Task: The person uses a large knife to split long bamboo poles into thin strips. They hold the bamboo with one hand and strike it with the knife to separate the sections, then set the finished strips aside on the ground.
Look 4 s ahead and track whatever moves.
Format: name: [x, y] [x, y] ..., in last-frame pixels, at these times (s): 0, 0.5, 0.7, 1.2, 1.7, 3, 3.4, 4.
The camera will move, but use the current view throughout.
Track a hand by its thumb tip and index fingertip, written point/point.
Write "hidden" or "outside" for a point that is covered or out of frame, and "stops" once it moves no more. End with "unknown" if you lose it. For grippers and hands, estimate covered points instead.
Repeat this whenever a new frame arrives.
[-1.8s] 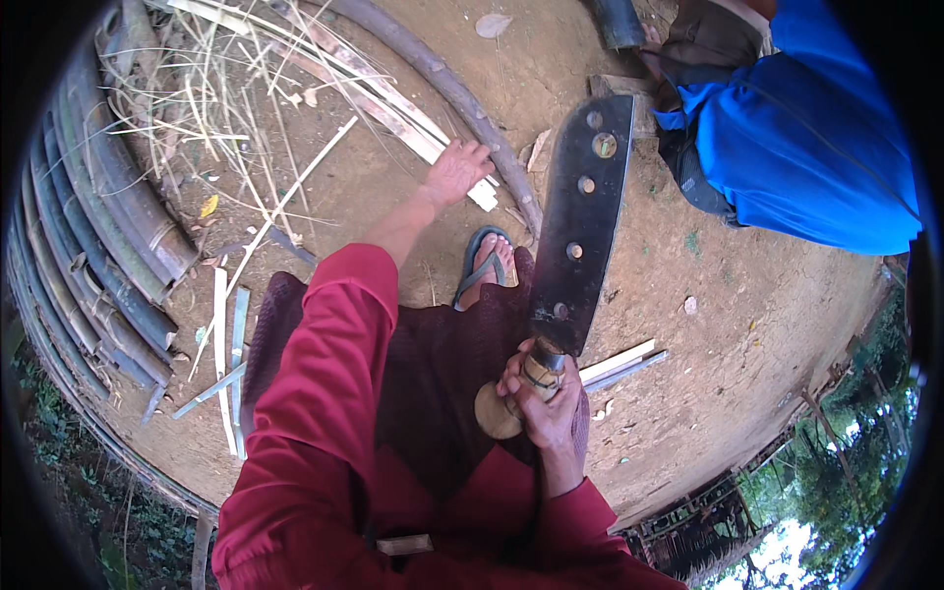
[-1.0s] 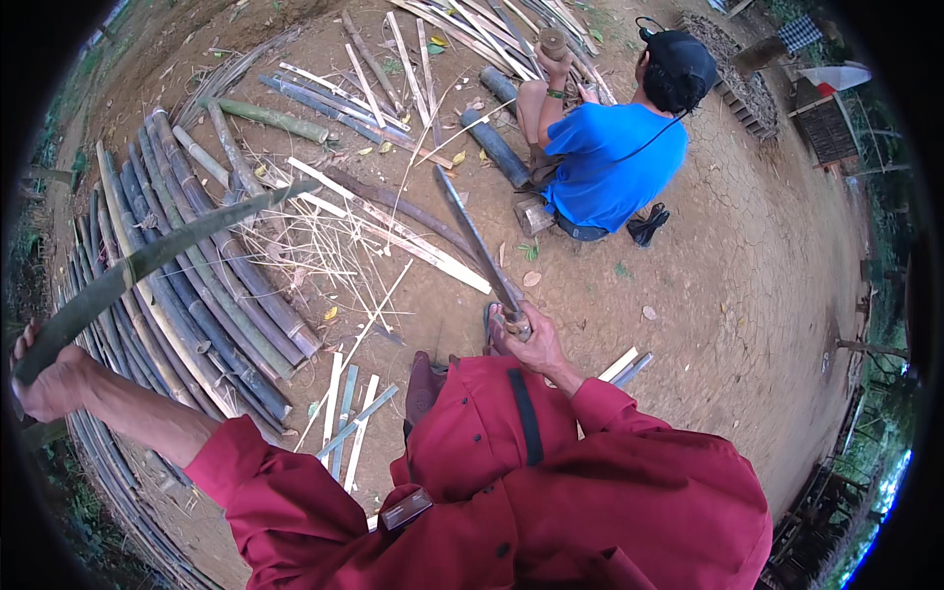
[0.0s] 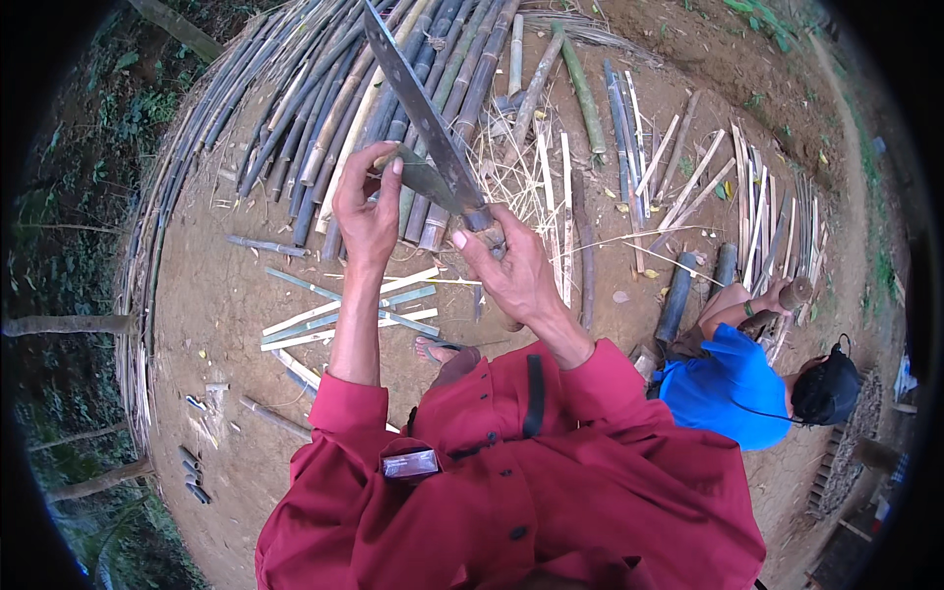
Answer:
large knife with holes in the blade: [438, 140] [416, 143] [427, 141] [492, 192] [416, 206] [506, 254] [534, 266] [580, 308]
long green-backed bamboo strip: [428, 180] [434, 184] [441, 181] [458, 184] [379, 200] hidden hidden [381, 222]
left hand: [398, 165]/[391, 147] [411, 167]/[405, 149] [422, 164]/[416, 145] [404, 144]/[397, 132] [280, 161]/[277, 160] unknown
right hand: [457, 238]/[473, 219] [456, 250]/[478, 223] [469, 251]/[492, 223] [504, 258]/[515, 246] [441, 257]/[451, 252] [523, 280]/[529, 277] [541, 291]/[551, 289] [585, 336]/[592, 342]

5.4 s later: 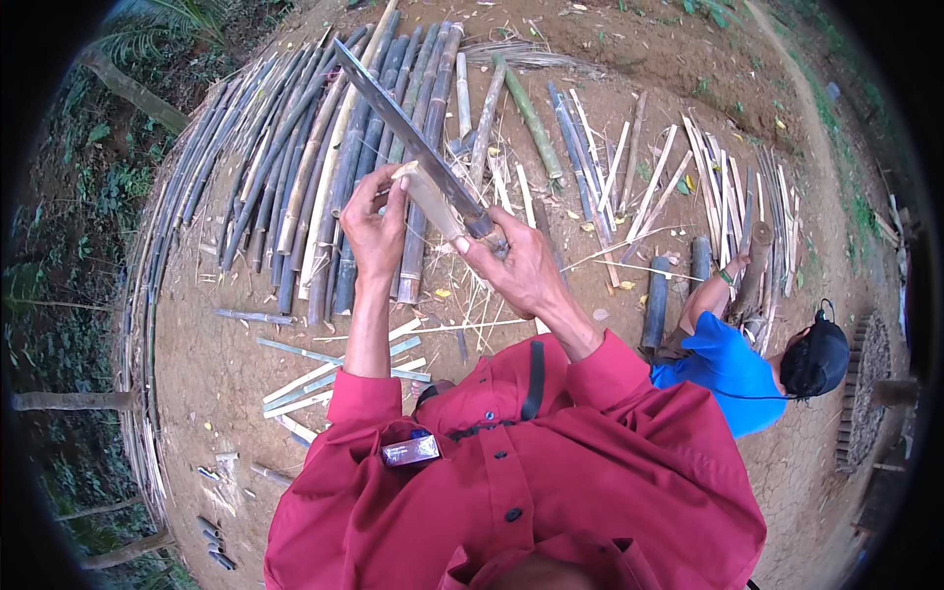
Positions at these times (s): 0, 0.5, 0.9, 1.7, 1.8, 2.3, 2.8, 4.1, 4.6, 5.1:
large knife with holes in the blade: [423, 152] [423, 146] [417, 143] [404, 140] [400, 143] [433, 204] [389, 214] [452, 270] [485, 304] [484, 283]
long green-backed bamboo strip: [440, 211] [436, 202] [435, 203] [430, 205] [427, 207] [421, 218] [380, 220] [370, 229] [357, 243] [346, 255]
left hand: [402, 183]/[397, 168] [401, 177]/[397, 163] [402, 179]/[397, 164] [398, 183]/[393, 168] [396, 185]/[391, 170] [379, 183]/[374, 170] [317, 190]/[311, 179] [241, 162]/[251, 175] unknown
right hand: [462, 247]/[483, 222] [461, 236]/[479, 216] [459, 234]/[479, 212] [449, 237]/[468, 214] [446, 238]/[467, 215] [457, 259]/[470, 243] [426, 276]/[434, 258] [452, 290]/[460, 286] [492, 315]/[497, 312] [489, 307]/[497, 307]

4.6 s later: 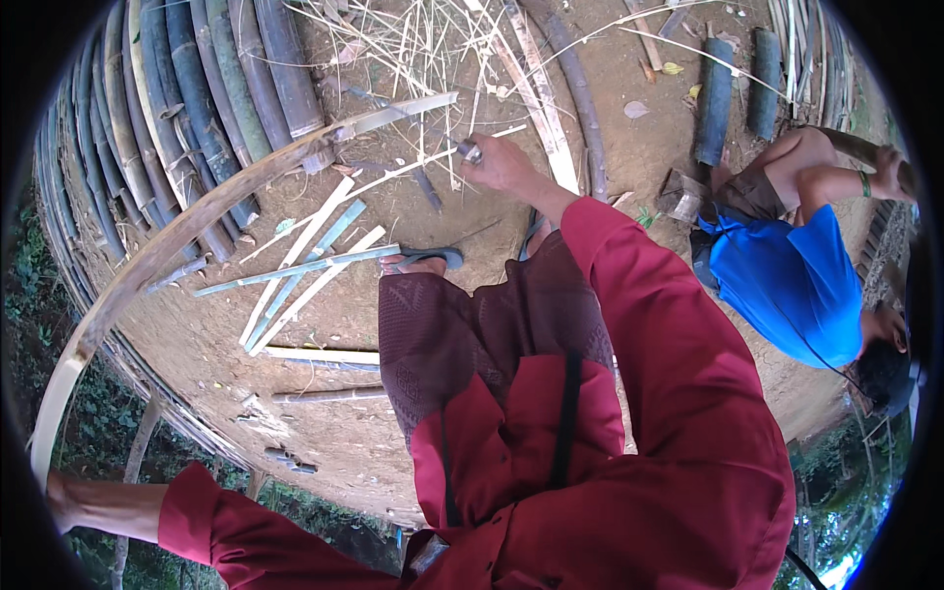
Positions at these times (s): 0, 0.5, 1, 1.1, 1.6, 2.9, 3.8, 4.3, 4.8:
large knife with holes in the blade: [451, 142] [439, 107] [107, 503] hidden hidden [228, 502] [245, 559] [399, 273] [327, 245]
long green-backed bamboo strip: [133, 282] [149, 280] hidden hidden hidden outside outside outside [204, 397]
right hand: [471, 162]/[477, 146] [463, 154]/[475, 143] [337, 583]/[329, 572] outside outside [428, 521]/[418, 485] [431, 546]/[405, 526] [459, 357]/[451, 311] [438, 279]/[433, 242]

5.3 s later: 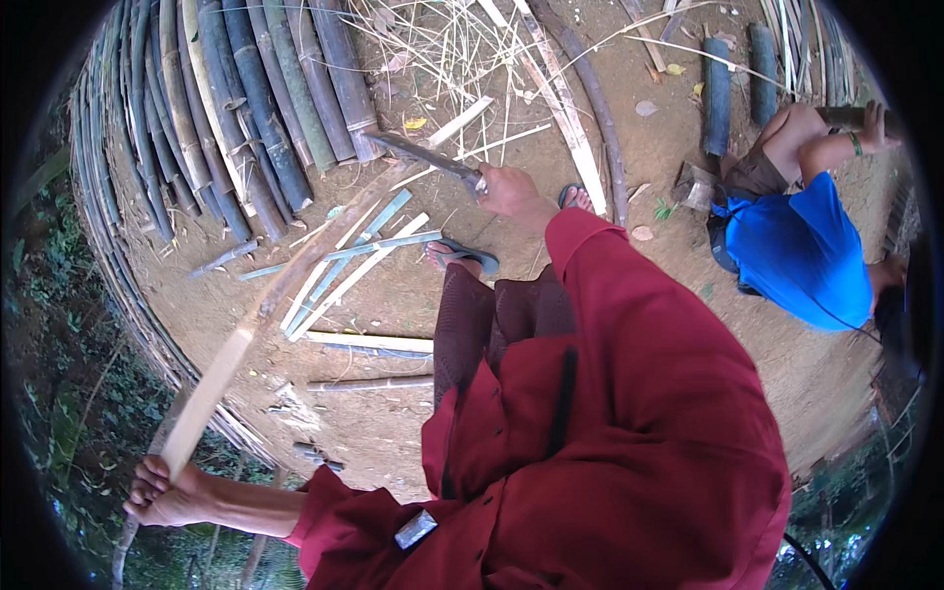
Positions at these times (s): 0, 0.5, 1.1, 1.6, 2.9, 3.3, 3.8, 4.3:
large knife with holes in the blade: [431, 159] [450, 158] [469, 132] [507, 117] [441, 171] [441, 174] [487, 137] [521, 109]
long green-backed bamboo strip: [288, 280] [312, 269] [345, 279] [344, 275] [335, 264] [335, 268] [334, 271] [302, 268]
left hand: [119, 496]/[145, 505] [128, 500]/[151, 513] [150, 482]/[167, 492] [163, 485]/[178, 492] [203, 485]/[214, 487] [191, 475]/[202, 476] [162, 468]/[171, 468] [131, 482]/[138, 481]
right hand: [478, 201]/[476, 182] [509, 184]/[503, 166] [523, 157]/[522, 142] [543, 148]/[545, 135] [498, 202]/[498, 186] [510, 204]/[505, 184] [538, 159]/[537, 146] [548, 138]/[555, 128]

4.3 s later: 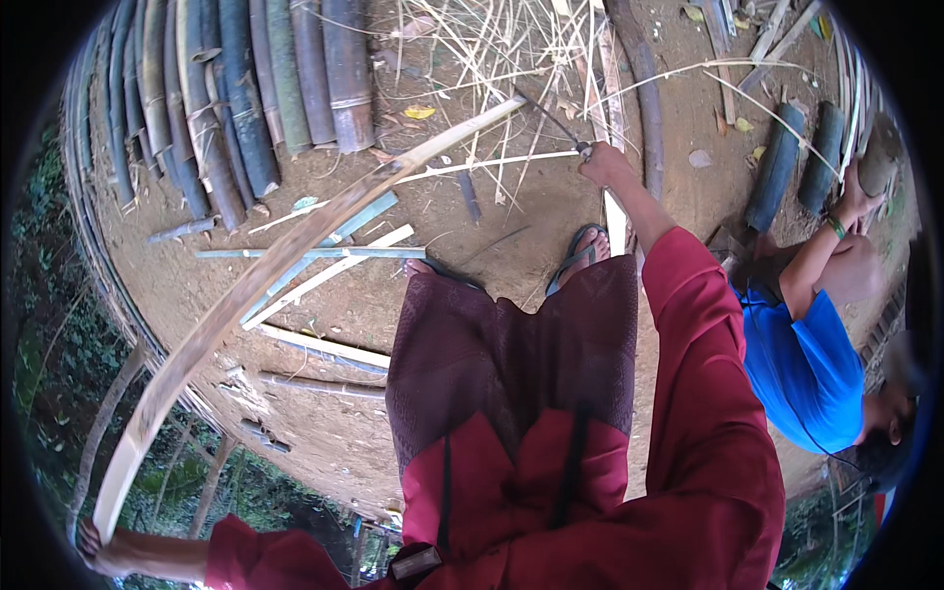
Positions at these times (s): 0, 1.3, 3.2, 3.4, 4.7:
large knife with holes in the blade: [556, 124] [688, 311] [662, 424] [666, 356] [703, 417]
long green-backed bamboo strip: [251, 283] [197, 569] [314, 362] [364, 349] [364, 349]
right hand: [583, 170]/[593, 158] [693, 376]/[697, 361] [630, 469]/[634, 464] [602, 408]/[613, 396] [625, 462]/[636, 454]

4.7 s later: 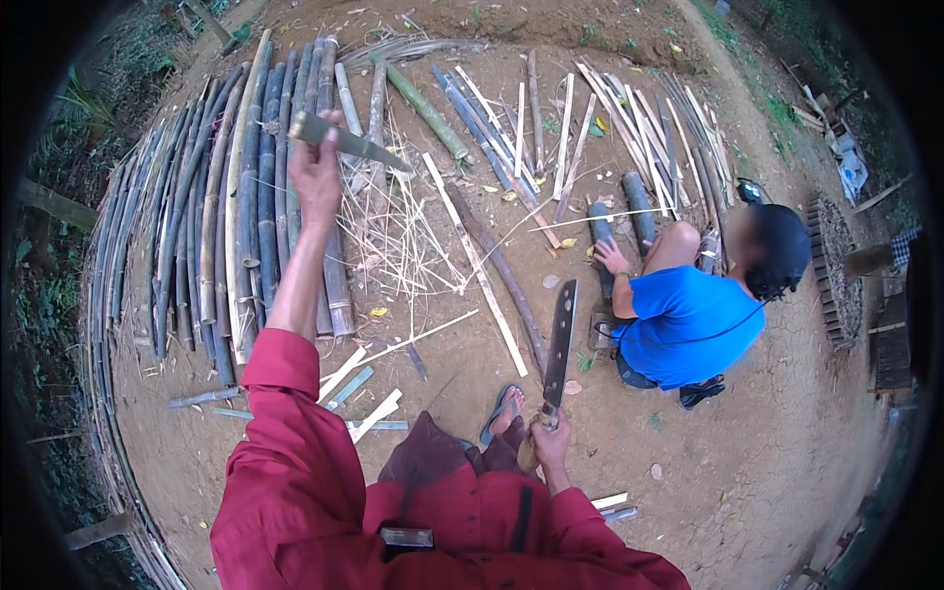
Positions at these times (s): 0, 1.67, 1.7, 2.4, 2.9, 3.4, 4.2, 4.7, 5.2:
large knife with holes in the blade: [558, 358] [230, 192] [228, 187] [295, 294] [329, 305] [339, 321] [304, 383] [355, 356] [382, 365]
long green-backed bamboo strip: [357, 146] [305, 244] [307, 243] [315, 297] [308, 316] [303, 334] [263, 385] [262, 400] [277, 413]
left hand: [334, 136]/[332, 116] [240, 230]/[231, 217] [238, 225]/[229, 211] [189, 298]/[180, 286] [174, 336]/[168, 330] [163, 373]/[177, 361] [125, 444]/[152, 426] [121, 460]/[138, 447] [98, 489]/[115, 474]
right hand: [535, 422]/[540, 413] [319, 300]/[337, 257] [318, 294]/[335, 252] [370, 359]/[371, 340] [385, 352]/[384, 332] [395, 365]/[395, 343] [370, 418]/[368, 398] [391, 386]/[395, 372] [424, 380]/[425, 368]

